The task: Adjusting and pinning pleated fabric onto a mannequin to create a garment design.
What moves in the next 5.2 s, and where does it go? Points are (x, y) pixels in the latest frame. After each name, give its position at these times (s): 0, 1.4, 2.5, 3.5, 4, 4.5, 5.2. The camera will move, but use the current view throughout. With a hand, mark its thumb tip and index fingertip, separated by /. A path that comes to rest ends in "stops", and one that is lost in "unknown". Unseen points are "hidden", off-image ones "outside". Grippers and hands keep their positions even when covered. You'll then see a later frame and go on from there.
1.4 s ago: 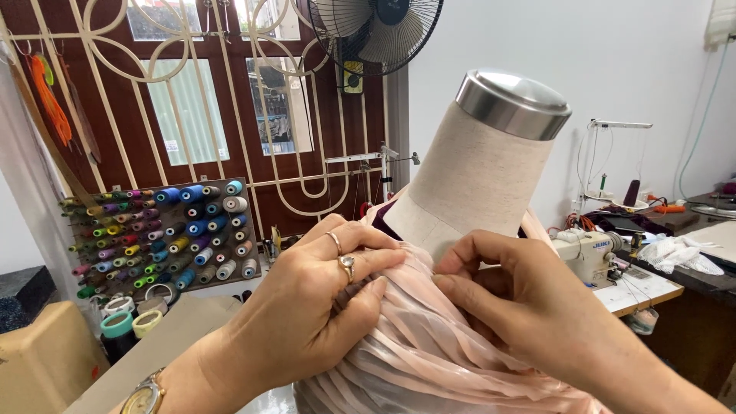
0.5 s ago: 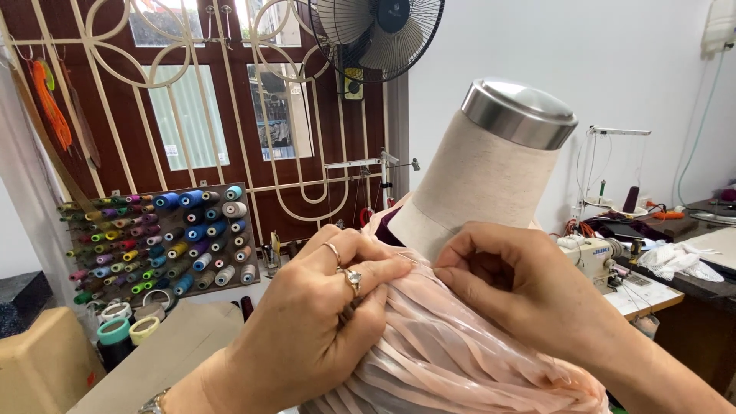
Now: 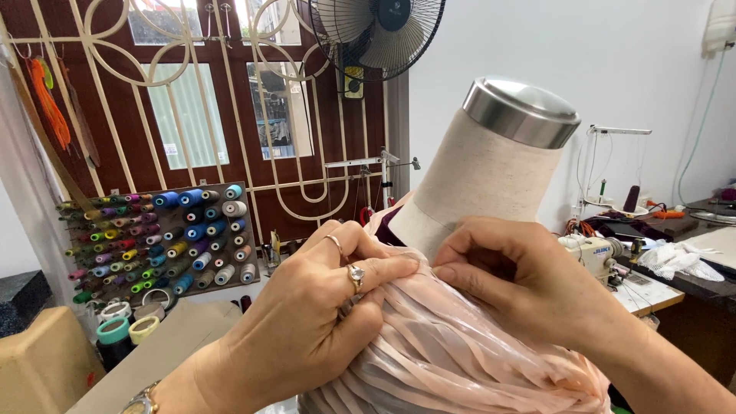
sewing needle with pale thread: (428, 268) (403, 258) (431, 176) hidden hidden (455, 256) (441, 283)
left hand: (365, 295)/(418, 262) (370, 296)/(417, 267) (372, 296)/(425, 263) (370, 301)/(424, 265) (368, 304)/(422, 273) (411, 280)/(408, 279) (401, 289)/(424, 271)
right hand: (433, 271)/(439, 287) (402, 253)/(411, 273) (426, 165)/(424, 190) unknown

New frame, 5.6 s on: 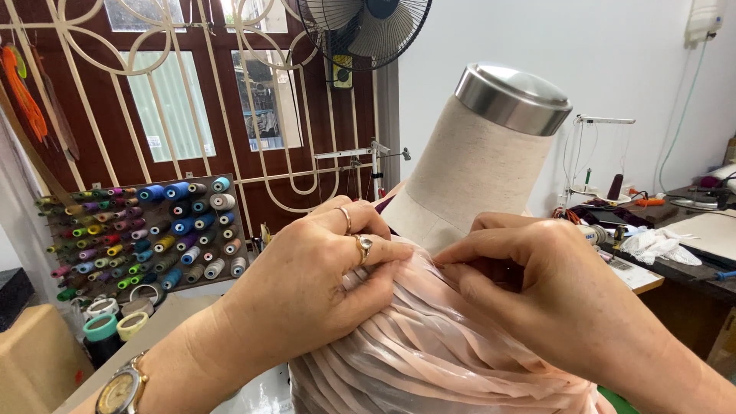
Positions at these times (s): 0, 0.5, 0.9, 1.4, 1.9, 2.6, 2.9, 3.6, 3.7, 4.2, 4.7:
left hand: (396, 268)/(417, 256) (397, 268)/(420, 252) (413, 252)/(408, 261) (411, 256)/(405, 240) (406, 256)/(395, 246) (402, 255)/(413, 269) (390, 276)/(412, 267) (384, 274)/(412, 260) (381, 274)/(410, 258) (380, 272)/(411, 257) (373, 272)/(410, 249)
right hand: (450, 273)/(428, 282) (449, 267)/(428, 284) (454, 275)/(432, 286) (455, 279)/(435, 288) (455, 271)/(438, 287) (452, 276)/(428, 289) (445, 278)/(419, 284) (441, 269)/(436, 290) (437, 267)/(434, 290) (427, 265)/(429, 289) (439, 269)/(450, 296)

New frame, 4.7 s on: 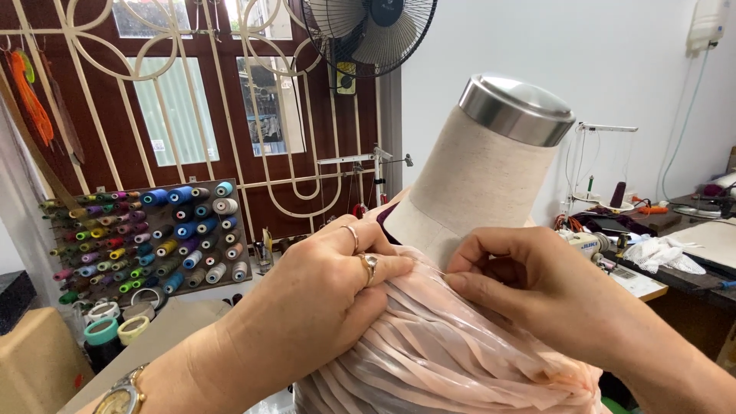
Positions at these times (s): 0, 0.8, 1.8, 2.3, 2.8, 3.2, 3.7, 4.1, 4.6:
sewing needle with pale thread: (438, 274) (424, 259) (454, 164) hidden hidden hidden hidden (483, 296) (468, 284)
left hand: (381, 280)/(417, 258) (384, 280)/(419, 264) (381, 278)/(419, 261) (368, 278)/(415, 251) (372, 276)/(420, 254) (421, 232)/(415, 243) (428, 270)/(422, 267) (427, 273)/(436, 277) (425, 270)/(430, 270)
right hand: (445, 278)/(456, 304) (436, 254)/(436, 265) (434, 113)/(448, 158) outside unknown

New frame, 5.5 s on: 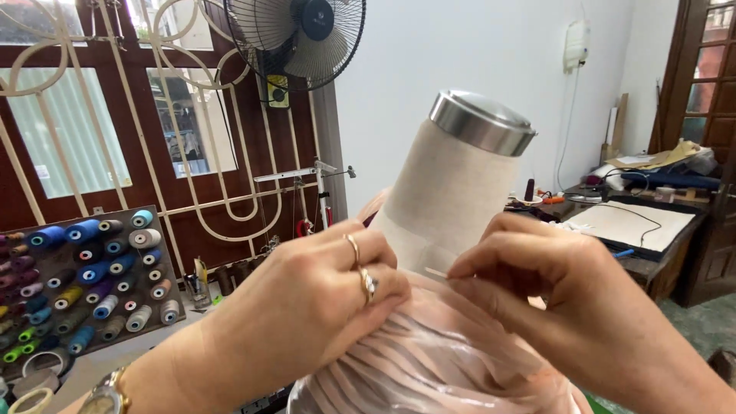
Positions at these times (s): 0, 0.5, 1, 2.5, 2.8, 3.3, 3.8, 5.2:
sewing needle with pale thread: (436, 274) (435, 286) (427, 291) (458, 293) (443, 298) (435, 296) (436, 295) (433, 289)
left hand: (411, 294)/(406, 299) (412, 297)/(417, 293) (403, 300)/(415, 284) (404, 300)/(403, 295) (405, 306)/(420, 290) (399, 308)/(418, 294) (401, 302)/(418, 281) (400, 303)/(421, 285)
right hand: (462, 288)/(449, 295) (449, 302)/(436, 311) (452, 299)/(429, 312) (479, 295)/(453, 307) (455, 304)/(441, 317) (449, 303)/(434, 316) (457, 300)/(435, 312) (451, 292)/(438, 315)

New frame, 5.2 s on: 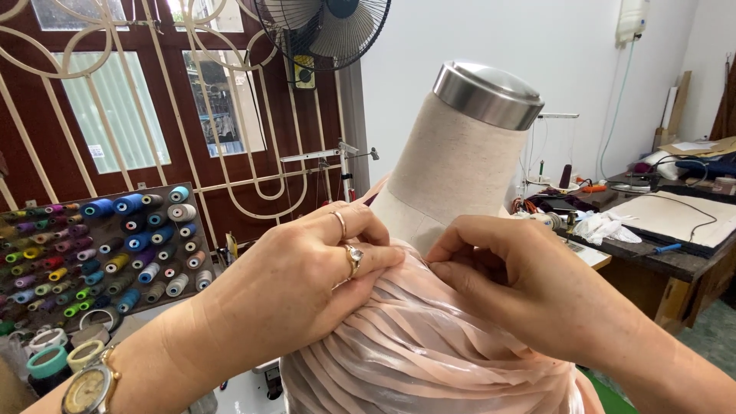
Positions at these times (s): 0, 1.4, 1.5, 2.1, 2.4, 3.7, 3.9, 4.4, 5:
sewing needle with pale thread: (424, 262) (420, 260) (421, 260) (412, 255) (415, 255) (392, 239) (389, 236) stops
left hand: (385, 272)/(408, 257) (383, 272)/(407, 257) (384, 272)/(408, 258) (381, 268)/(410, 253) (376, 269)/(405, 247) (362, 267)/(403, 244) (359, 270)/(404, 247) (350, 275)/(405, 249) (351, 273)/(405, 251)
right hand: (443, 267)/(430, 289) (431, 265)/(420, 280) (432, 264)/(419, 279) (425, 259)/(415, 274) (429, 258)/(424, 277) (428, 259)/(422, 261) (454, 253)/(438, 246) (397, 223)/(437, 239) (362, 214)/(385, 229)

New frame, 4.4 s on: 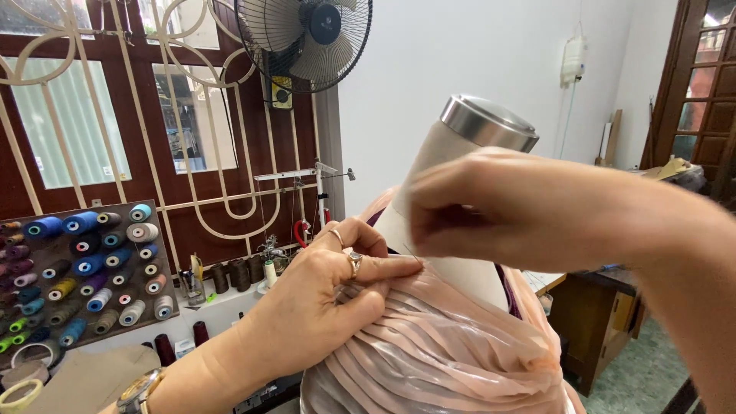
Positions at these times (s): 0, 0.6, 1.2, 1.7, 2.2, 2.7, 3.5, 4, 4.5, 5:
sewing needle with pale thread: (414, 255) (410, 251) (403, 255) (409, 250) (407, 253) (489, 177) (463, 244) (450, 276) (432, 280) (430, 280)
left hand: (371, 293)/(422, 267) (373, 291)/(423, 268) (372, 290)/(421, 264) (368, 291)/(422, 264) (371, 290)/(420, 264) (370, 291)/(422, 266) (374, 292)/(422, 264) (391, 295)/(428, 286) (406, 299)/(431, 291) (392, 294)/(426, 293)
right hand: (419, 241)/(458, 256) (384, 233)/(405, 247) (404, 246)/(420, 259) (419, 236)/(428, 256) (402, 255)/(417, 276) (484, 145)/(491, 163) (706, 68)/(723, 78) (462, 281)/(453, 294) (456, 284)/(428, 292) (459, 283)/(425, 291)

